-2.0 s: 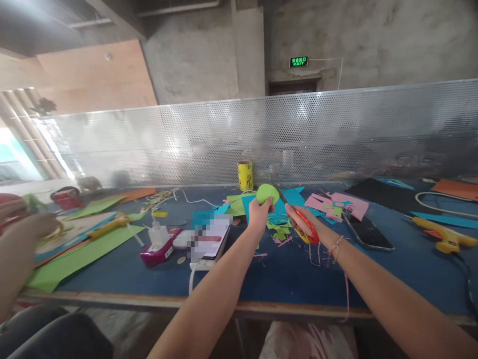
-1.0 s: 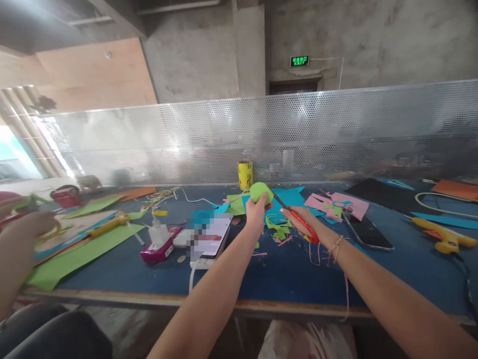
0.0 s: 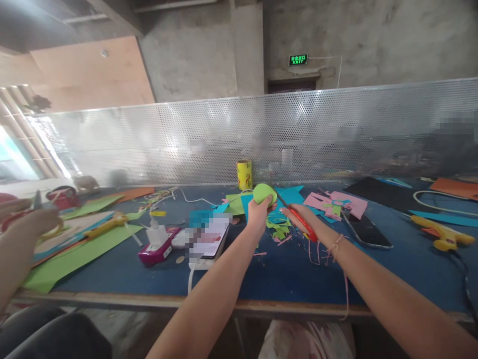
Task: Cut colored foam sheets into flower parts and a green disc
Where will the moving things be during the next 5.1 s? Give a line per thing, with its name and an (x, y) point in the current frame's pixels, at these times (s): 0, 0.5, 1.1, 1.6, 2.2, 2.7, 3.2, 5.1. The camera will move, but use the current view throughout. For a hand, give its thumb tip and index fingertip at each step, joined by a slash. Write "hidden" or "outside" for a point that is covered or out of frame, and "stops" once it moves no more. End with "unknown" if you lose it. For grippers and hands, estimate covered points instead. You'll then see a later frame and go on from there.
red and yellow scissors: (295, 217) (297, 217) (304, 210) (301, 204) (302, 205) (303, 206) (303, 204) hidden
green foam disc: (264, 193) (267, 194) (271, 198) (282, 205) (285, 208) stops
left hand: (274, 196)/(271, 196) (278, 198)/(274, 200) (280, 204)/(275, 202) (281, 211)/(283, 209) (279, 208)/(283, 202) (277, 211)/(290, 208) (282, 211)/(287, 205) (288, 205)/(283, 206)
right hand: (280, 209)/(289, 219) (282, 206)/(288, 217) (289, 200)/(296, 210) (288, 205)/(291, 201) (292, 208)/(290, 202) (286, 204)/(291, 202) (288, 202)/(292, 196) unknown

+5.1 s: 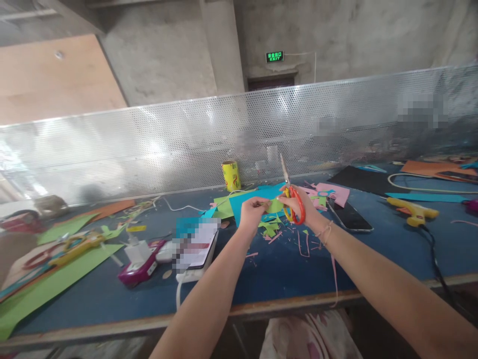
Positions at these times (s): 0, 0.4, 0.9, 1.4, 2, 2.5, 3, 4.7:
red and yellow scissors: hidden (291, 198) (290, 200) (289, 200) (277, 212) (274, 215) stops
green foam disc: (274, 205) (280, 210) (282, 212) (267, 199) (244, 192) stops
left hand: (274, 202)/(270, 204) (280, 212)/(276, 213) (287, 213)/(280, 217) (278, 204)/(273, 204) (255, 192)/(249, 193) (258, 193)/(251, 194) (259, 194)/(251, 192) (256, 191)/(252, 198)

